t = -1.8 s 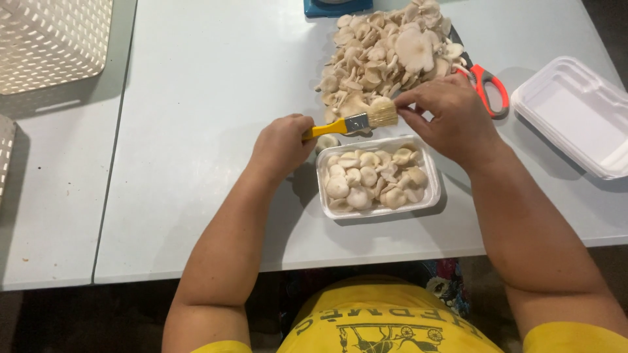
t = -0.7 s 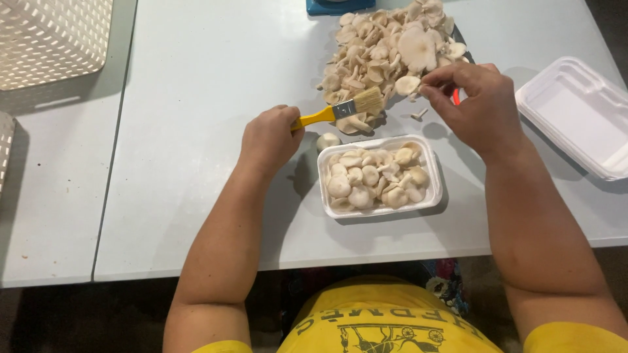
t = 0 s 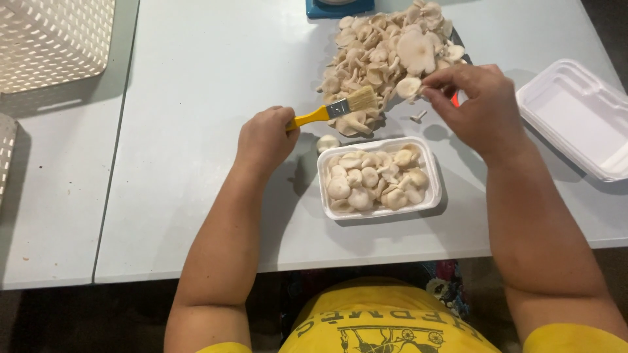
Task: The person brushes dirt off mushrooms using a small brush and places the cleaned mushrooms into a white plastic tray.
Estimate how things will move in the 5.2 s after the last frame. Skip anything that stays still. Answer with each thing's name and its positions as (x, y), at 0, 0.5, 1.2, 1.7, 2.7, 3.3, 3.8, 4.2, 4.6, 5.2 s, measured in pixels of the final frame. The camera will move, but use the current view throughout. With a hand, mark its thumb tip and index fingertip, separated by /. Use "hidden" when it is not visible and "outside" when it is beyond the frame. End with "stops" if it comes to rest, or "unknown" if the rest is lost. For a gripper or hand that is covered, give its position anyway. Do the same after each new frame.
yellow-handled brush: (328, 112) (331, 114) (326, 112) (347, 121) (319, 110) (318, 110) (319, 110) (319, 109) (320, 110) (348, 121)
small oyster mushroom: (408, 87) (396, 93) (405, 92) (390, 107) (379, 158) (373, 158) stops
left hand: (289, 130)/(291, 128) (294, 134)/(295, 130) (288, 130)/(283, 135) (309, 138)/(308, 137) (286, 132)/(280, 137) (284, 133)/(279, 136) (285, 132)/(281, 136) (285, 132)/(280, 136) (287, 132)/(282, 136) (313, 138)/(307, 142)
right hand: (423, 93)/(424, 85) (414, 100)/(409, 92) (419, 100)/(422, 93) (403, 117)/(398, 108) (404, 156)/(393, 152) (398, 164)/(387, 160) (439, 84)/(438, 79) (421, 91)/(423, 86) (416, 92)/(416, 90) (427, 76)/(422, 57)

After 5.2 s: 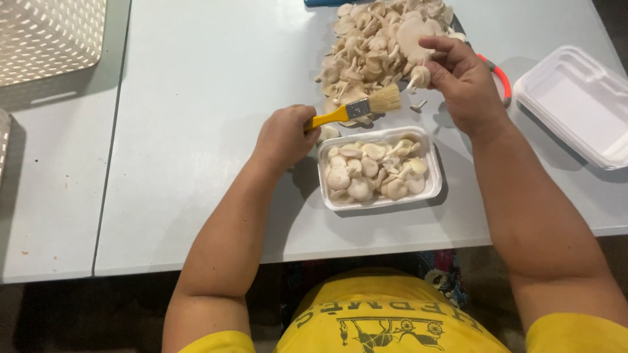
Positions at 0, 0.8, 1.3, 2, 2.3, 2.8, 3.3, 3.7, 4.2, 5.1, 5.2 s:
yellow-handled brush: (347, 112) (338, 101) (345, 103) (340, 95) (350, 100) (341, 102) (349, 103) (333, 96) (330, 92) (340, 105) (345, 108)
small oyster mushroom: (419, 76) (400, 84) (398, 86) (406, 69) (400, 74) (390, 84) (392, 81) (393, 79) stops
left hand: (312, 129)/(305, 133) (305, 123)/(299, 127) (310, 126)/(303, 129) (307, 121)/(303, 122) (314, 121)/(310, 125) (308, 123)/(302, 127) (314, 125)/(313, 124) (299, 120)/(294, 125) (297, 117)/(291, 122) (308, 125)/(308, 125) (312, 128)/(312, 124)
right hand: (428, 64)/(423, 44) (405, 73)/(400, 68) (404, 78)/(398, 57) (419, 69)/(425, 65) (408, 88)/(408, 79) (401, 82)/(400, 73) (397, 82)/(394, 69) (404, 77)/(403, 66) (411, 73)/(411, 68) (407, 80)/(408, 73) (395, 95)/(390, 84)

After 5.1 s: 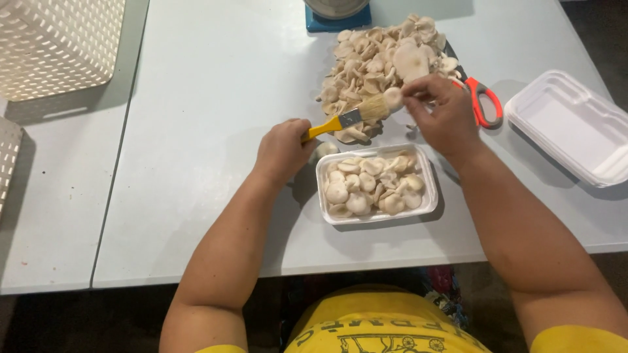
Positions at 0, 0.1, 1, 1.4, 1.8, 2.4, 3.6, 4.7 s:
right hand: (404, 99)/(404, 93) (393, 113)/(388, 102) (390, 113)/(384, 102) (411, 94)/(403, 89) (403, 102)/(394, 95) (393, 109)/(386, 101) (395, 108)/(388, 100) (412, 94)/(404, 90)

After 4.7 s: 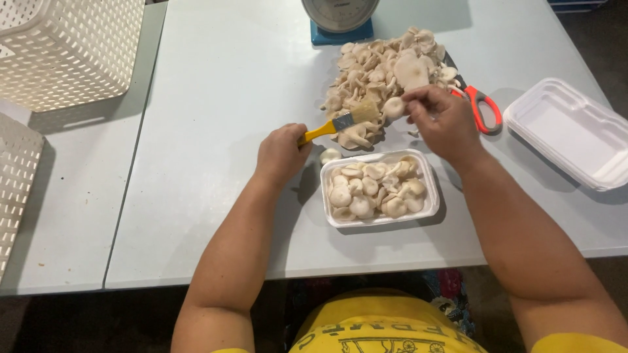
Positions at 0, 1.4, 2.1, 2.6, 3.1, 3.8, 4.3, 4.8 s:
yellow-handled brush: (335, 126) (330, 124) (348, 101) (352, 118) (342, 113) (338, 110) (347, 115) (357, 122)
small oyster mushroom: (394, 107) (399, 106) (399, 86) (396, 100) (403, 95) (400, 97) (392, 106) (393, 106)
left hand: (306, 144)/(306, 141) (303, 144)/(304, 142) (312, 124)/(315, 119) (318, 137)/(318, 135) (308, 133)/(310, 130) (307, 133)/(307, 129) (314, 134)/(314, 130) (324, 139)/(326, 133)
right hand: (412, 105)/(404, 101) (410, 106)/(410, 97) (403, 92)/(408, 84) (398, 104)/(404, 95) (419, 89)/(414, 87) (420, 93)/(410, 86) (406, 98)/(395, 95) (398, 108)/(388, 98)

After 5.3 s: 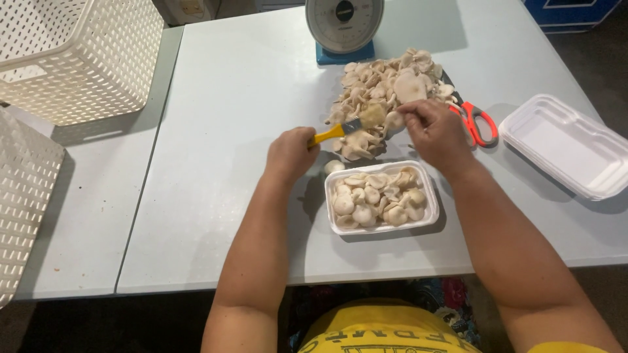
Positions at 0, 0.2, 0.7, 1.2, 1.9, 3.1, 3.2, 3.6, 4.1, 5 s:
yellow-handled brush: (343, 129) (356, 137) (350, 134) (335, 126) (330, 126) (354, 138) (349, 135) (349, 135) (339, 127) (356, 137)
small oyster mushroom: (394, 121) (395, 122) (395, 124) (402, 117) (408, 111) (398, 121) (397, 122) (390, 130) (400, 122) (403, 119)
left hand: (313, 148)/(313, 144) (325, 152)/(326, 146) (319, 150)/(320, 145) (307, 146)/(308, 143) (302, 147)/(304, 144) (322, 154)/(325, 148) (318, 152)/(321, 145) (317, 154)/(322, 146) (310, 150)/(311, 144) (323, 153)/(326, 147)
right hand: (409, 115)/(400, 109) (402, 118)/(396, 114) (407, 118)/(402, 111) (418, 111)/(409, 108) (425, 106)/(415, 105) (397, 127)/(395, 122) (407, 118)/(405, 112) (399, 129)/(399, 122) (415, 119)/(407, 114) (398, 125)/(395, 121)

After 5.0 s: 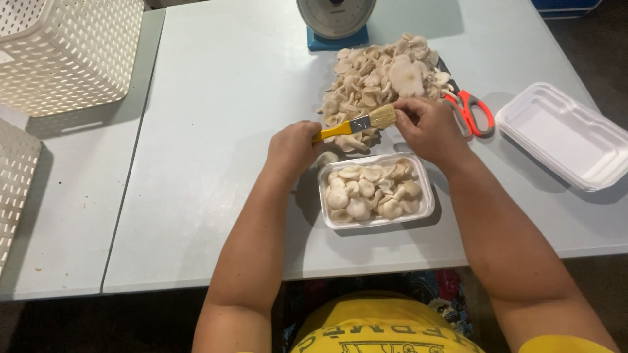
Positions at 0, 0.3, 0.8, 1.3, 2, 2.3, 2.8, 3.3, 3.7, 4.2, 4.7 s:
yellow-handled brush: (351, 126) (328, 117) (342, 122) (350, 128) (348, 127) (329, 118) (339, 122) (352, 130) (344, 124) (326, 121) (343, 125)
left hand: (317, 143)/(321, 136) (298, 139)/(301, 134) (309, 141)/(312, 135) (317, 144)/(321, 137) (314, 144)/(318, 137) (298, 141)/(301, 134) (306, 142)/(308, 137) (319, 147)/(322, 137) (310, 143)/(314, 134) (294, 140)/(293, 145) (307, 140)/(309, 144)
right hand: (394, 114)/(391, 109) (415, 103)/(408, 100) (399, 114)/(397, 108) (393, 114)/(392, 110) (393, 118)/(390, 111) (413, 102)/(409, 99) (402, 109)/(400, 103) (396, 114)/(395, 107) (404, 107)/(402, 100) (415, 105)/(411, 102) (403, 112)/(401, 107)

